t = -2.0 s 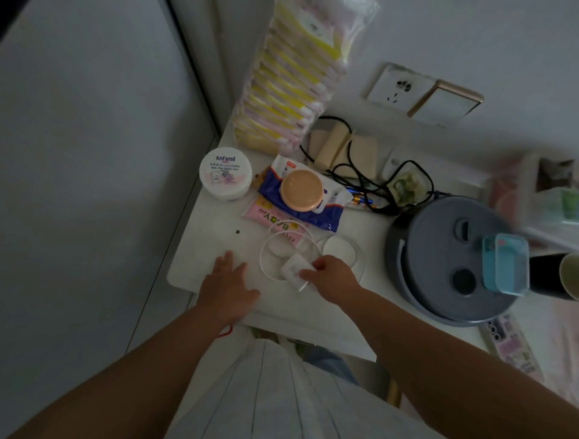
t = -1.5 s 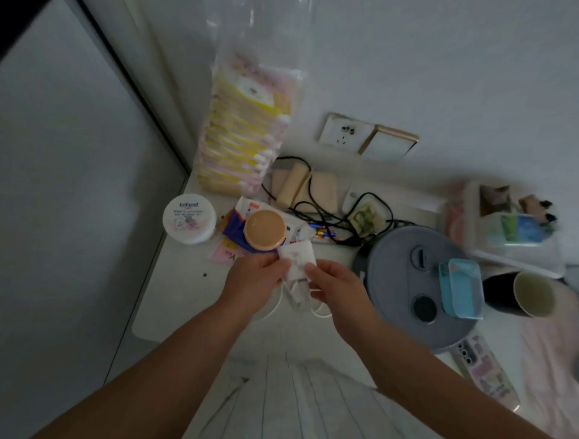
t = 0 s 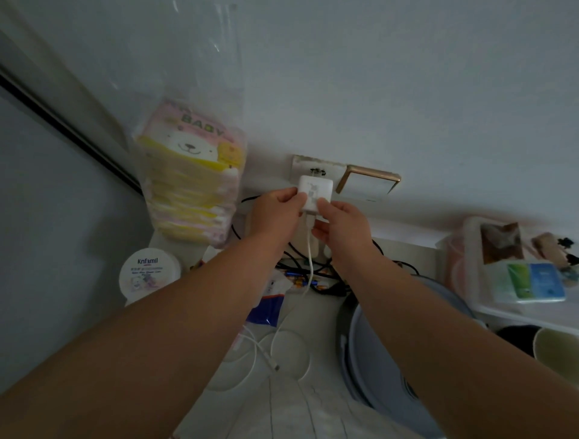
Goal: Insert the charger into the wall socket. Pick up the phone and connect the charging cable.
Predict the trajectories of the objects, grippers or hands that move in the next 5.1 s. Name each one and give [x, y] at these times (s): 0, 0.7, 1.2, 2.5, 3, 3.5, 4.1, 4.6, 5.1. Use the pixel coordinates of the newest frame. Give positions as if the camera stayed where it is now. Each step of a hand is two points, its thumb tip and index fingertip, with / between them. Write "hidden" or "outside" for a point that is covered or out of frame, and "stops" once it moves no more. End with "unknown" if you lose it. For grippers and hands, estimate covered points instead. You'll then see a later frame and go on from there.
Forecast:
white charging cable: [274, 337] [271, 332] [268, 338] [232, 341] [244, 411] outside outside outside outside
left hand: [305, 195]/[307, 190] [307, 183]/[309, 183] [308, 178]/[303, 183] [193, 372]/[192, 372] [231, 433]/outside outside outside outside unknown
right hand: [319, 198]/[318, 201] [320, 187]/[314, 195] [321, 185]/[317, 200] [265, 361]/[269, 354] [335, 380]/[326, 392] outside outside outside outside

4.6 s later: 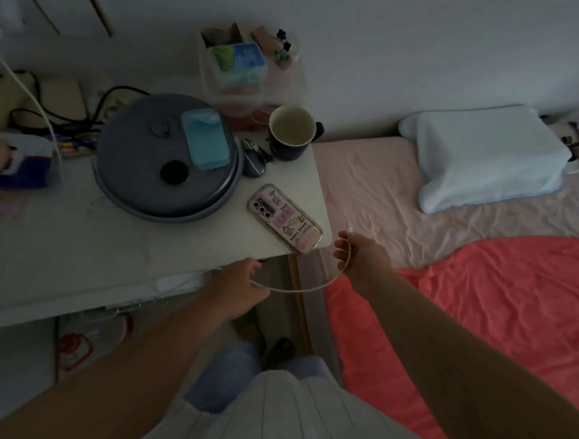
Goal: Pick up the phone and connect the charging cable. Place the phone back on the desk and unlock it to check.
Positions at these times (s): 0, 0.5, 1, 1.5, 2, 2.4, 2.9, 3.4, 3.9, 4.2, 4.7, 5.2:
white charging cable: [289, 291] [208, 273] [219, 269] [223, 265] [308, 262] [323, 300] [321, 308] [310, 310] [306, 301] [299, 300] [289, 281] [272, 298]
smartphone in pink patterned case: [285, 218] [285, 218] [287, 225] [282, 224] [277, 157] [258, 68] [247, 62] [257, 60] [258, 57] [260, 82] [278, 155] [294, 223]
right hand: [346, 237]/[336, 238] [312, 206]/[306, 213] [309, 223]/[309, 227] [293, 219]/[285, 224] [342, 176]/[328, 195] [337, 171]/[325, 214] [322, 181]/[301, 205] [315, 188]/[289, 195] [332, 119]/[313, 114] [310, 94]/[304, 40] [302, 172]/[302, 125] [310, 232]/[308, 203]

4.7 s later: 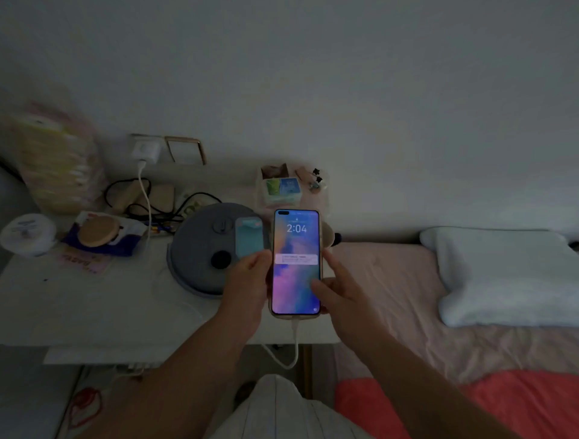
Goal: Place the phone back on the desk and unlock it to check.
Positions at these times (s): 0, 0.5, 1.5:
white charging cable: [288, 366] [277, 384] [295, 378]
smartphone in pink patterned case: [296, 262] [307, 313] [306, 304]
left hand: [268, 252]/[282, 255] [286, 306]/[294, 307] [292, 297]/[294, 301]
right hand: [308, 281]/[312, 248] [318, 326]/[320, 300] [321, 312]/[320, 296]

